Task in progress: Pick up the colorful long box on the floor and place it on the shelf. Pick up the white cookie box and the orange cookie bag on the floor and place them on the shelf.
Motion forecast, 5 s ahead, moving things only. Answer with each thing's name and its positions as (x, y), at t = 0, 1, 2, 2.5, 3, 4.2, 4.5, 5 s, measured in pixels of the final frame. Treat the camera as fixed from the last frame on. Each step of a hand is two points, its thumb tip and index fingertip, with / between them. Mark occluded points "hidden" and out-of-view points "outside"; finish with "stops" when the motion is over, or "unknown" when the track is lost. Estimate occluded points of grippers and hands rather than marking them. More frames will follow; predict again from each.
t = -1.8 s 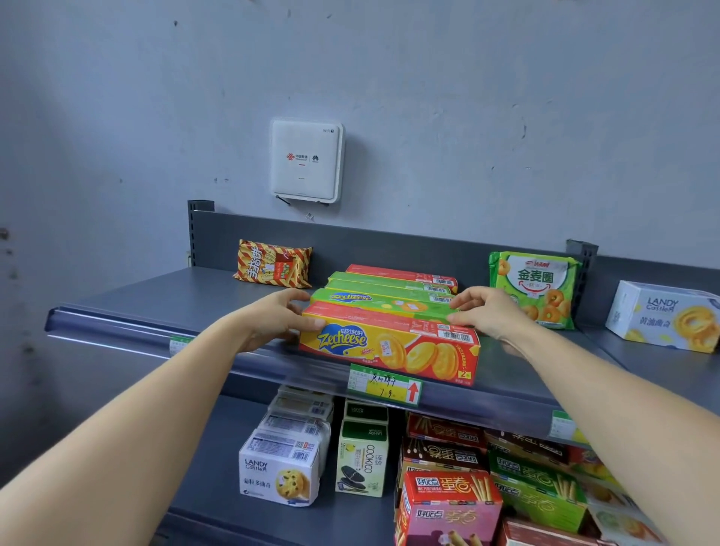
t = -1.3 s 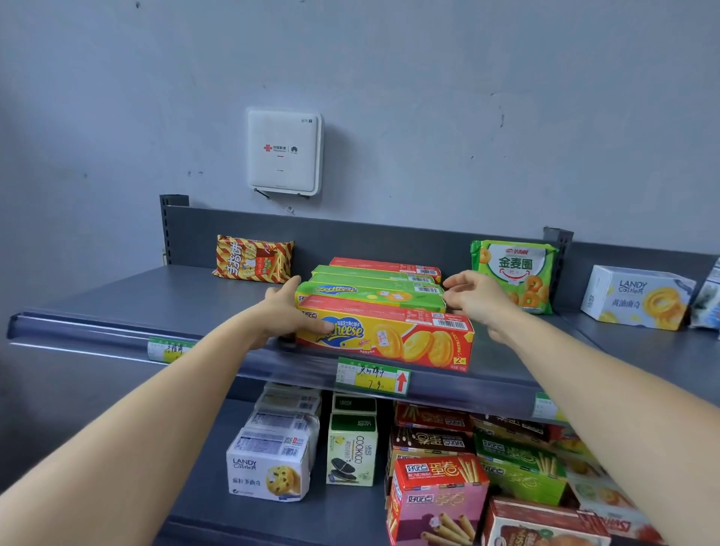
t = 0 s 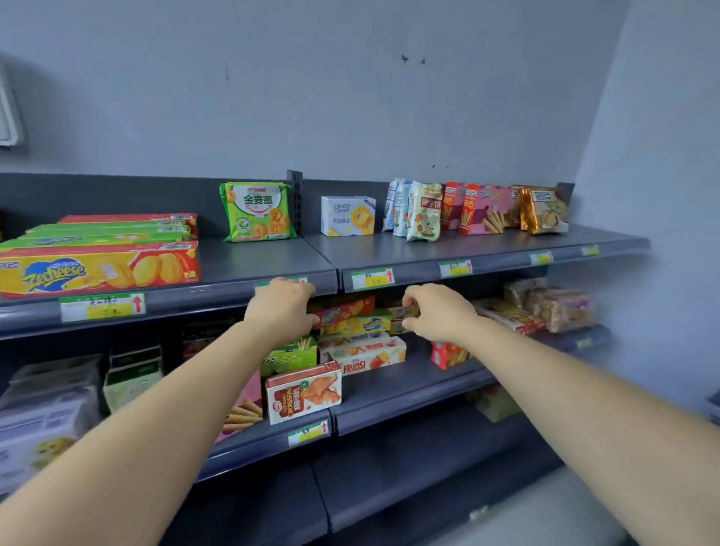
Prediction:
left hand: (316, 313)/(311, 290) outside unknown
right hand: (402, 318)/(403, 302) outside unknown

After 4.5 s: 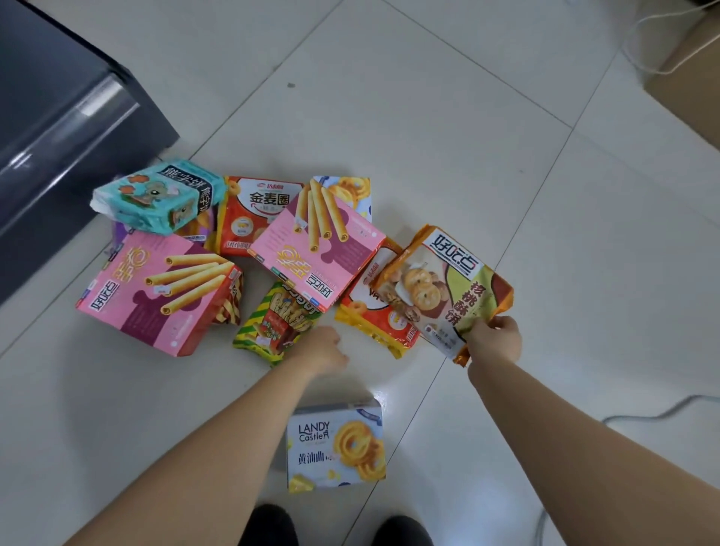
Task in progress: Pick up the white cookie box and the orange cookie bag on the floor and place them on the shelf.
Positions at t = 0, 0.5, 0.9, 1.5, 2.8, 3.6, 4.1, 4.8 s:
white Landy Castle cookie box: (336, 447) (338, 451) (371, 391) (394, 387) hidden hidden hidden hidden
orange walnut cookie bag: (443, 293) (414, 305) (407, 304) (399, 309) hidden hidden hidden hidden
left hand: (348, 355)/(336, 335) (309, 462)/(303, 414) (341, 388)/(326, 366) (368, 367)/(359, 367) unknown
right hand: (481, 323)/(482, 322) (459, 325)/(460, 326) (451, 328)/(453, 332) (440, 341)/(438, 336) unknown

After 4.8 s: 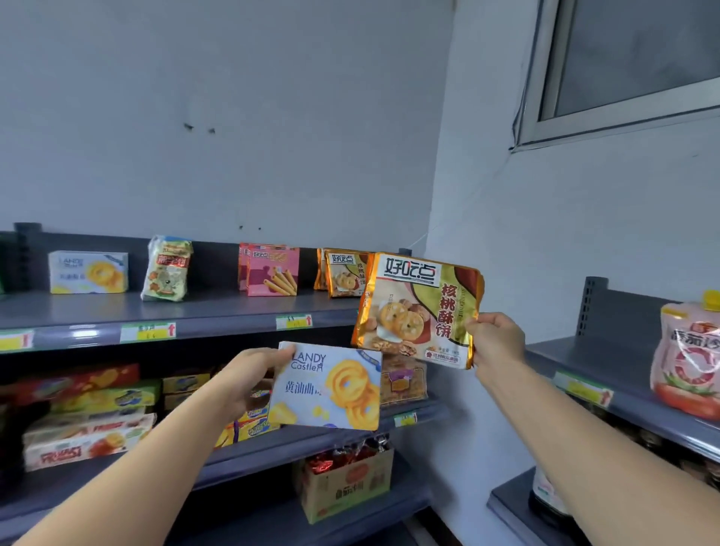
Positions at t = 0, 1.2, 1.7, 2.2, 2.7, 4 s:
white Landy Castle cookie box: (326, 386) (343, 274) (357, 275) (353, 278) (319, 272) (64, 270)
orange walnut cookie bag: (419, 310) (382, 274) (367, 280) stops
left hand: (297, 347)/(299, 364) (323, 256)/(322, 265) (334, 259)/(335, 267) (331, 264)/(330, 271) (293, 259)/(293, 267) (24, 265)/(30, 257)
right hand: (467, 321)/(472, 321) (404, 276)/(406, 274) (387, 281)/(389, 280) (382, 277)/(388, 275) (339, 250)/(340, 249) (100, 262)/(103, 255)

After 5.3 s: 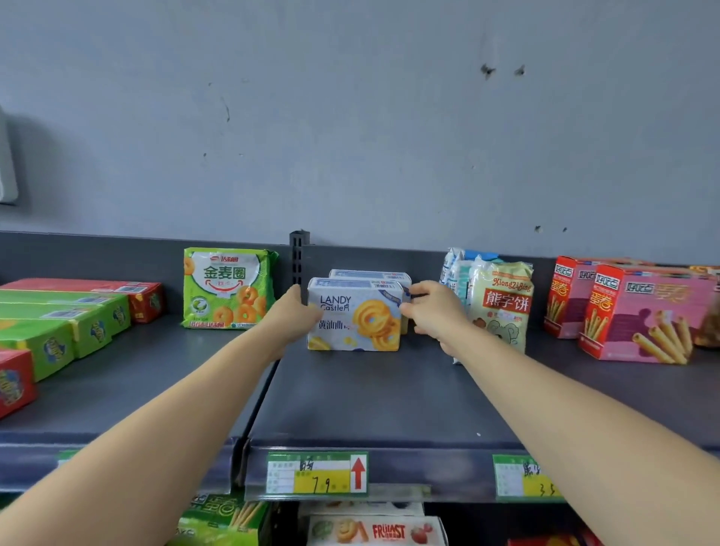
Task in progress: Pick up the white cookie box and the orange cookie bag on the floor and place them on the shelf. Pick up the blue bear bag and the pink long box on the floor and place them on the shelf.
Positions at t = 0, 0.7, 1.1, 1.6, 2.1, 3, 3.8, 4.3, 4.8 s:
left hand: (320, 309)/(320, 301) (524, 367)/(518, 338) outside unknown
right hand: (399, 305)/(406, 288) (634, 410)/(628, 377) outside unknown

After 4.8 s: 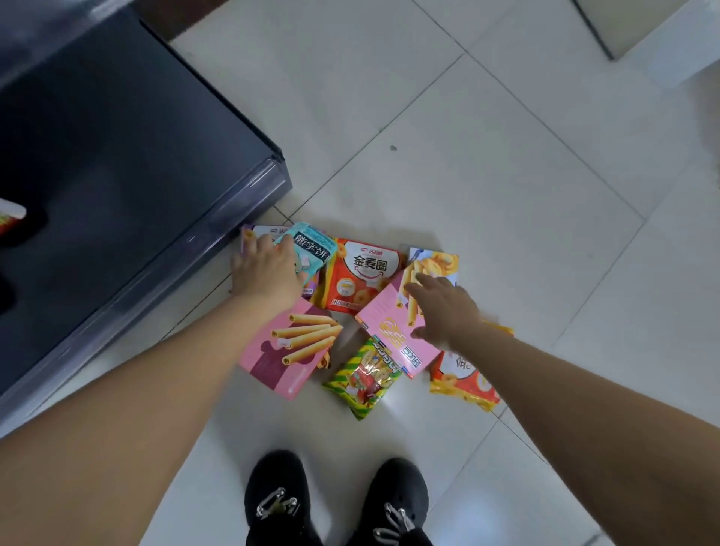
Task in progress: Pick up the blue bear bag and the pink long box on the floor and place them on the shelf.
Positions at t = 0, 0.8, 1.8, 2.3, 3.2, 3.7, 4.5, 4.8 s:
blue bear biscuit bag: (306, 249) (307, 265) hidden hidden hidden hidden hidden hidden
pink egg roll box: (403, 323) (422, 342) hidden hidden hidden hidden hidden hidden
left hand: (302, 271)/(283, 232) (311, 271)/(283, 252) unknown

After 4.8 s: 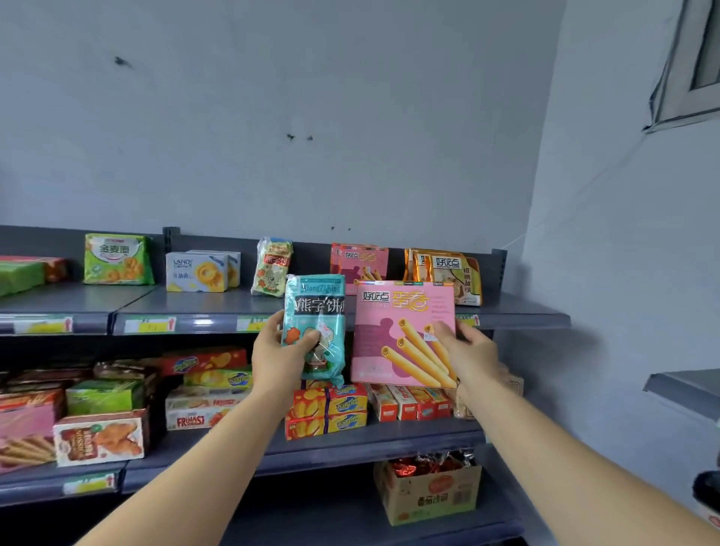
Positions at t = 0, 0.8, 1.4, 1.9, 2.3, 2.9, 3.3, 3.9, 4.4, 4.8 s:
blue bear biscuit bag: (314, 326) (325, 272) (316, 268) (318, 270) (311, 272) (311, 268) (314, 272) (295, 263) (265, 271) (265, 273)
pink egg roll box: (404, 334) (373, 275) (359, 275) (360, 276) (351, 277) (355, 277) (361, 277) stops
left hand: (317, 331)/(297, 311) (332, 271)/(305, 260) (317, 270)/(307, 260) (320, 271)/(305, 262) (313, 273)/(297, 263) (313, 270)/(300, 261) (316, 272)/(299, 263) (297, 265)/(284, 256) (256, 273)/(255, 264) (259, 282)/(256, 267)
right hand: (437, 321)/(442, 315) (393, 266)/(397, 262) (375, 267)/(377, 262) (377, 269)/(385, 262) (361, 263)/(372, 245) (366, 269)/(373, 266) (372, 269)/(377, 265) (321, 254)/(326, 249) (274, 274)/(270, 267) (274, 276)/(271, 271)

